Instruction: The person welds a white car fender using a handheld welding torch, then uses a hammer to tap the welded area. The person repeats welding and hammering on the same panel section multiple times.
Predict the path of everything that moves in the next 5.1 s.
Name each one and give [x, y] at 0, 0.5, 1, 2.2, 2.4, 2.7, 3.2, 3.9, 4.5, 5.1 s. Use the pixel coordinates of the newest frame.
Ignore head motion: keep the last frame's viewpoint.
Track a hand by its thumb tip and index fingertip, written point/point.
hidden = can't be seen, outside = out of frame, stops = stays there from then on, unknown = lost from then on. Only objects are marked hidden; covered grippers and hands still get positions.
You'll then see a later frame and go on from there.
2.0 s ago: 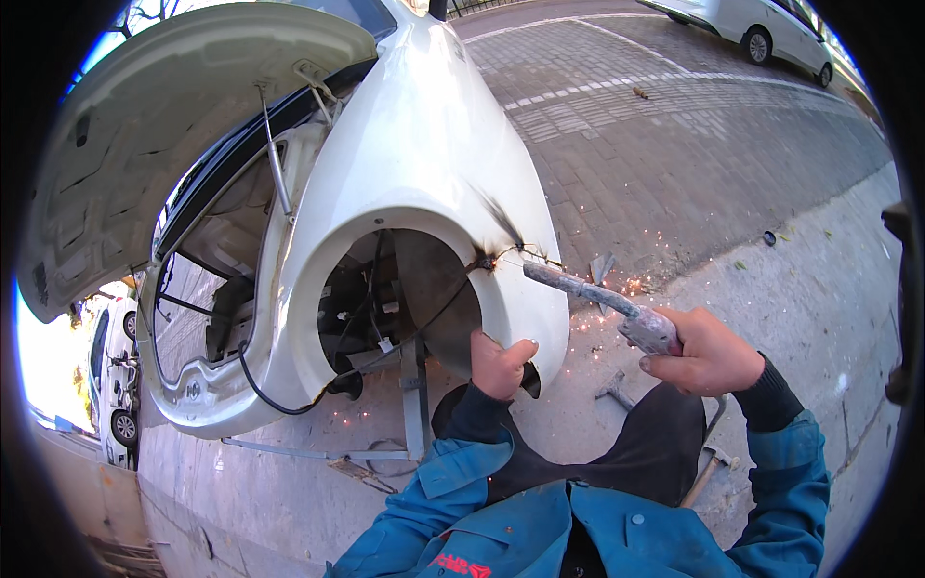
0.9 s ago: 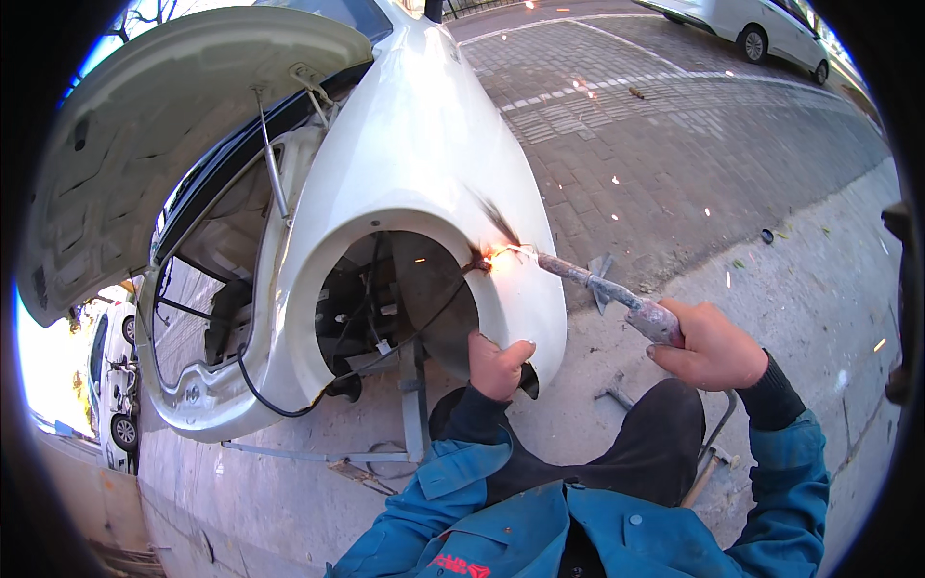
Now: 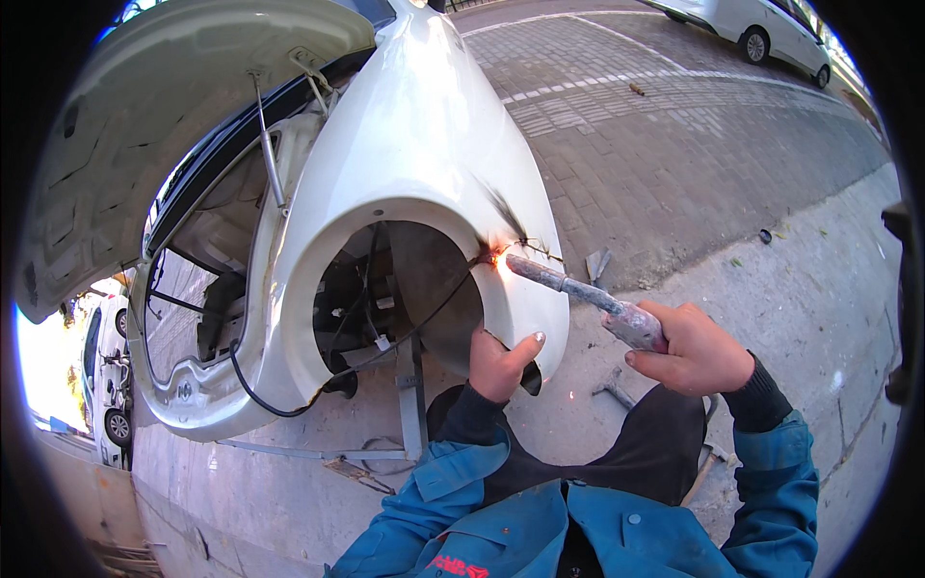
handheld welding torch: [622, 315] [621, 311] [619, 311] [610, 349] [592, 349] [581, 344] [581, 339] [585, 337] stops
left hand: [537, 336]/[531, 310] [424, 400]/[403, 366] [229, 271]/[227, 264] [264, 284]/[254, 278] [281, 269]/[265, 264] stops
right hand: [631, 361]/[624, 335] [627, 356]/[622, 331] [626, 356]/[620, 331] [602, 386]/[586, 380] [585, 384]/[572, 391] [568, 368]/[562, 385] [569, 363]/[564, 382] stops

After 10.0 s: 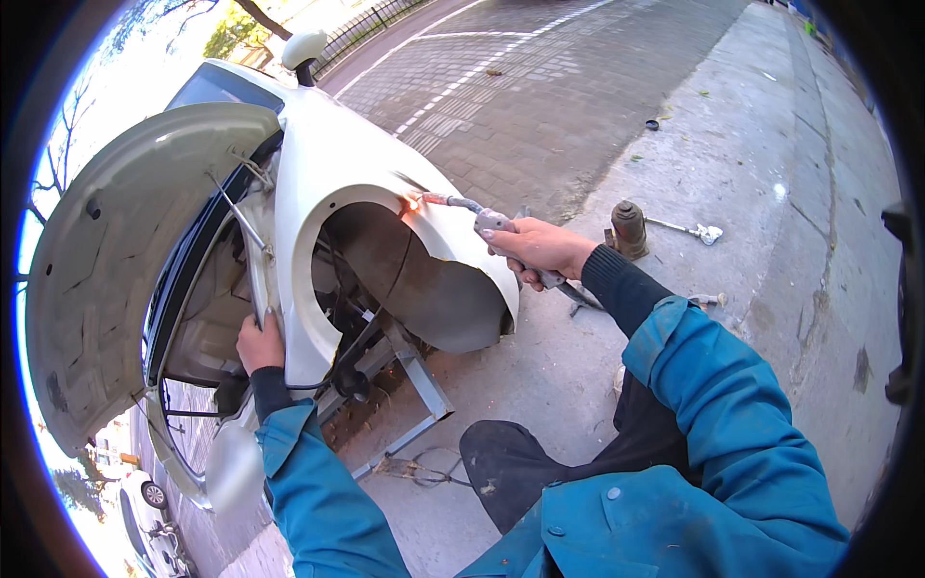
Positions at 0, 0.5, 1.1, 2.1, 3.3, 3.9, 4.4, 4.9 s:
handheld welding torch: [488, 220] [487, 218] [489, 216] [497, 218] [514, 216] [507, 217] [556, 221] [530, 327]
right hand: [486, 235]/[497, 257] [485, 234]/[497, 256] [487, 233]/[498, 254] [498, 233]/[509, 258] [511, 230]/[525, 247] [511, 234]/[526, 251] [560, 240]/[577, 250] [543, 347]/[526, 340]

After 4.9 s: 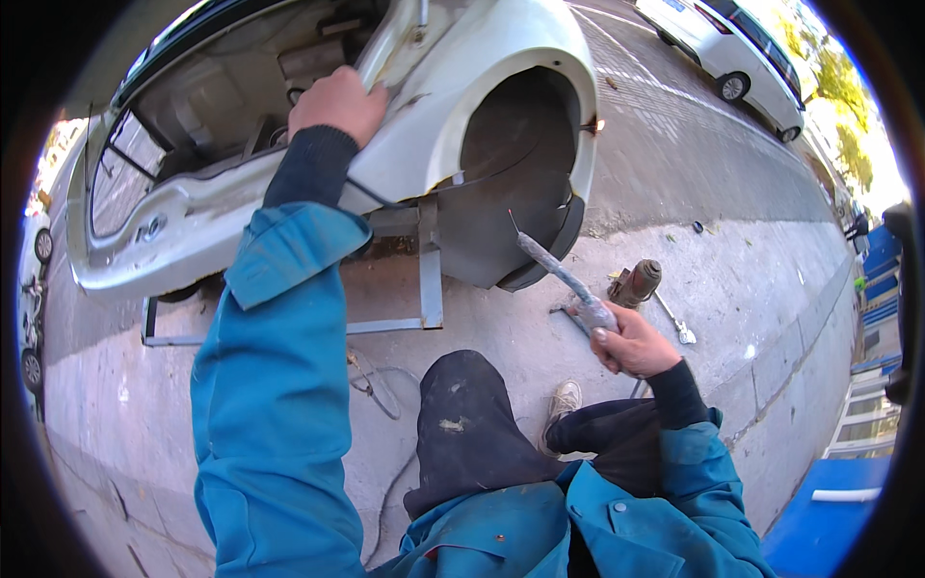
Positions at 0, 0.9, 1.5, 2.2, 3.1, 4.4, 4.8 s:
handheld welding torch: [591, 303] [515, 196] [539, 194] [551, 201] [563, 198] stops
left hand: [378, 87]/[346, 91] [368, 106]/[344, 87] [392, 110]/[356, 98] [399, 101]/[373, 99] stops
right hand: [594, 327]/[575, 311] [514, 192]/[501, 214] [530, 198]/[519, 217] [540, 205]/[534, 223] [554, 196]/[544, 215] [549, 195]/[544, 216] [546, 198]/[542, 219]

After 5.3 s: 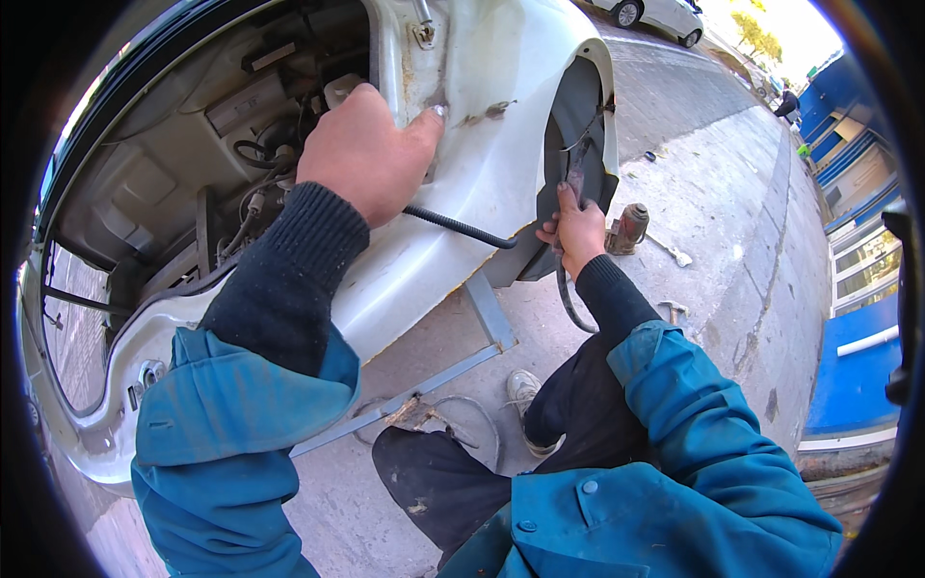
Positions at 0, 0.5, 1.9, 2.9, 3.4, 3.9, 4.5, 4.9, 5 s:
handheld welding torch: [572, 179] [570, 174] [561, 186] [556, 177] stops
right hand: [559, 184]/[558, 203] [552, 180]/[558, 196] [554, 211]/[557, 198] [535, 193]/[548, 192] [535, 193]/[549, 192] [536, 191]/[548, 193] [540, 190]/[545, 194] [537, 183]/[542, 188] [539, 182]/[544, 187]

